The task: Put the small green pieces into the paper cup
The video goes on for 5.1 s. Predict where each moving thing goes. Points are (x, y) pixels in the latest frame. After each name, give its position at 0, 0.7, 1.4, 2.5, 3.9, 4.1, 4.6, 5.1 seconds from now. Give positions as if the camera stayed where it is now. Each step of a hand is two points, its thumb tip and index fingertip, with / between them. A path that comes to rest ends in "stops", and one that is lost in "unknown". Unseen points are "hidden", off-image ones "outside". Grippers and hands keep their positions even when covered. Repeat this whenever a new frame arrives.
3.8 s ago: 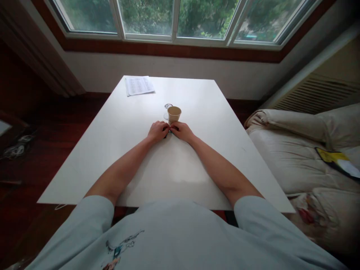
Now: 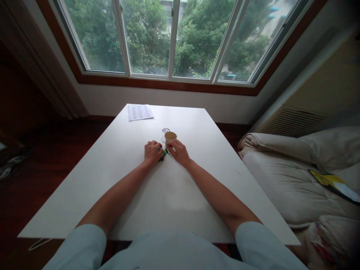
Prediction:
small green piece: (167, 149) (172, 137) hidden hidden hidden hidden hidden hidden
bunch of small green beads: (163, 154) (164, 153) (153, 150) (164, 152) stops
left hand: (162, 148)/(162, 148) (166, 151)/(168, 150) (168, 156)/(171, 157) (164, 150)/(165, 150) (166, 149)/(166, 149) stops
right hand: (169, 146)/(167, 147) (174, 137)/(173, 137) (174, 145)/(172, 146) (168, 153)/(166, 151) (170, 149)/(168, 149) stops

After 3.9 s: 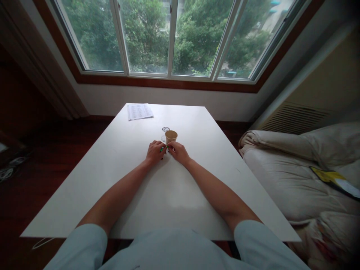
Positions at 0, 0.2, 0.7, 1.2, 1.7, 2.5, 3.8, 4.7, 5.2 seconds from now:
small green piece: (167, 148) (167, 147) (167, 147) (167, 147) (168, 146) (171, 139) hidden hidden hidden
right hand: (169, 149)/(167, 148) (169, 148)/(167, 148) (169, 148)/(167, 147) (169, 148)/(167, 147) (169, 147)/(169, 147) (173, 140)/(171, 139) (168, 151)/(168, 151) (168, 149)/(165, 148) (168, 149)/(165, 148)

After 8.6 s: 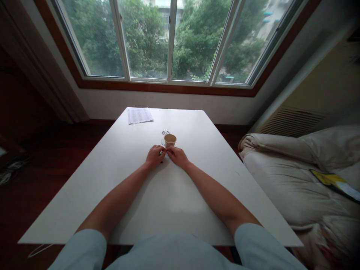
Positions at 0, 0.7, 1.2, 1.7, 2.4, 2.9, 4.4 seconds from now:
small green piece: hidden hidden hidden hidden (166, 150) (166, 150) (173, 141)
right hand: (168, 153)/(166, 151) (168, 153)/(166, 151) (168, 153)/(166, 151) (168, 152)/(166, 151) (168, 153)/(166, 151) (168, 153)/(166, 151) (176, 143)/(175, 142)

